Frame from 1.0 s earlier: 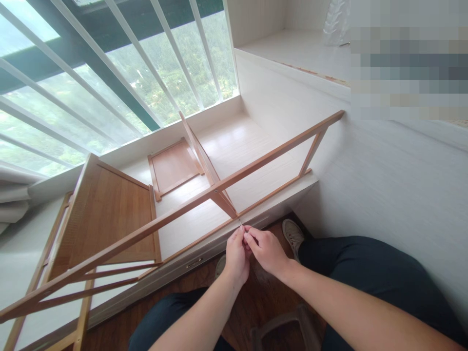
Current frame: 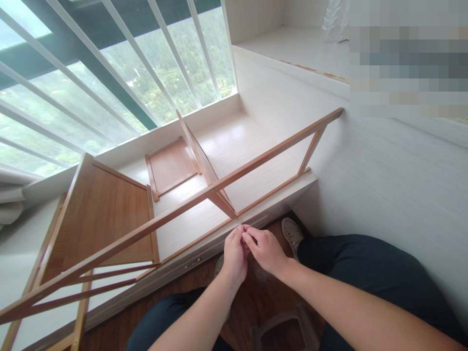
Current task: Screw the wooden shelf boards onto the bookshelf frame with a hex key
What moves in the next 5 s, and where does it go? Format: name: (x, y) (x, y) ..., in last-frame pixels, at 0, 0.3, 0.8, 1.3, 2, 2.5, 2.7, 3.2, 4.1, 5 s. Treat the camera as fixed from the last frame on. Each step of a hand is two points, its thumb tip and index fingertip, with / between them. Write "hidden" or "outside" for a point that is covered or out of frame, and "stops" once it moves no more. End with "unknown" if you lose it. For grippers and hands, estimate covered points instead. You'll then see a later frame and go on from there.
small metal hex key: (241, 226) (242, 228) (243, 228) (244, 226) (238, 229) (241, 223) (244, 222) (242, 228) (246, 231) (246, 237)
wooden bookshelf frame with shelves: (214, 187) (214, 187) (214, 187) (214, 187) (214, 187) (214, 187) (214, 187) (214, 187) (215, 192) (221, 203)
left hand: (245, 225)/(249, 230) (244, 225)/(249, 229) (245, 224)/(251, 229) (248, 227)/(251, 233) (240, 229)/(245, 237) (244, 222)/(249, 227) (246, 223)/(249, 226) (243, 231)/(243, 246) (238, 223)/(233, 222) (240, 230)/(236, 230)
right hand: (245, 234)/(246, 245) (245, 232)/(247, 246) (246, 231)/(247, 244) (242, 237)/(243, 249) (237, 235)/(238, 249) (245, 231)/(246, 243) (246, 232)/(249, 244) (247, 236)/(251, 244) (250, 240)/(258, 248) (251, 249)/(257, 256)

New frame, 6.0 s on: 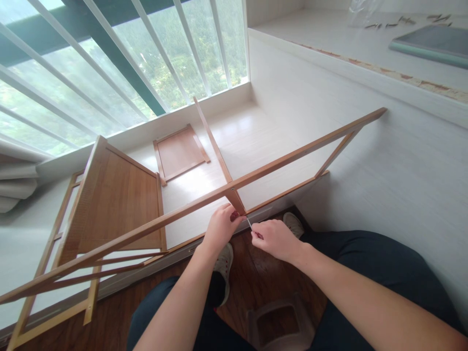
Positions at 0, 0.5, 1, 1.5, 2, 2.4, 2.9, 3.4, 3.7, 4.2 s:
left hand: (243, 218)/(242, 216) (243, 217)/(242, 217) (243, 217)/(242, 217) (244, 217)/(241, 217) (245, 228)/(244, 237) (251, 223)/(254, 223) (255, 222)/(254, 224) (254, 223)/(253, 225) stops

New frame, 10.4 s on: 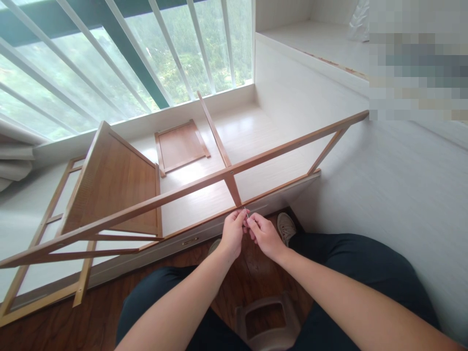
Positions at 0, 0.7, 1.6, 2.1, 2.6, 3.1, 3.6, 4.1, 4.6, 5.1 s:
small metal hex key: (247, 216) (249, 215) (252, 217) (253, 222) (251, 217) (255, 205) (251, 206) (246, 214) stops
left hand: (248, 210)/(248, 214) (262, 257)/(258, 271) unknown
right hand: (248, 220)/(250, 230) (247, 216)/(255, 229) (250, 220)/(259, 236) (253, 226)/(263, 242) (254, 227)/(258, 238) (256, 213)/(260, 219) (252, 215)/(256, 221) (250, 224)/(256, 229) stops

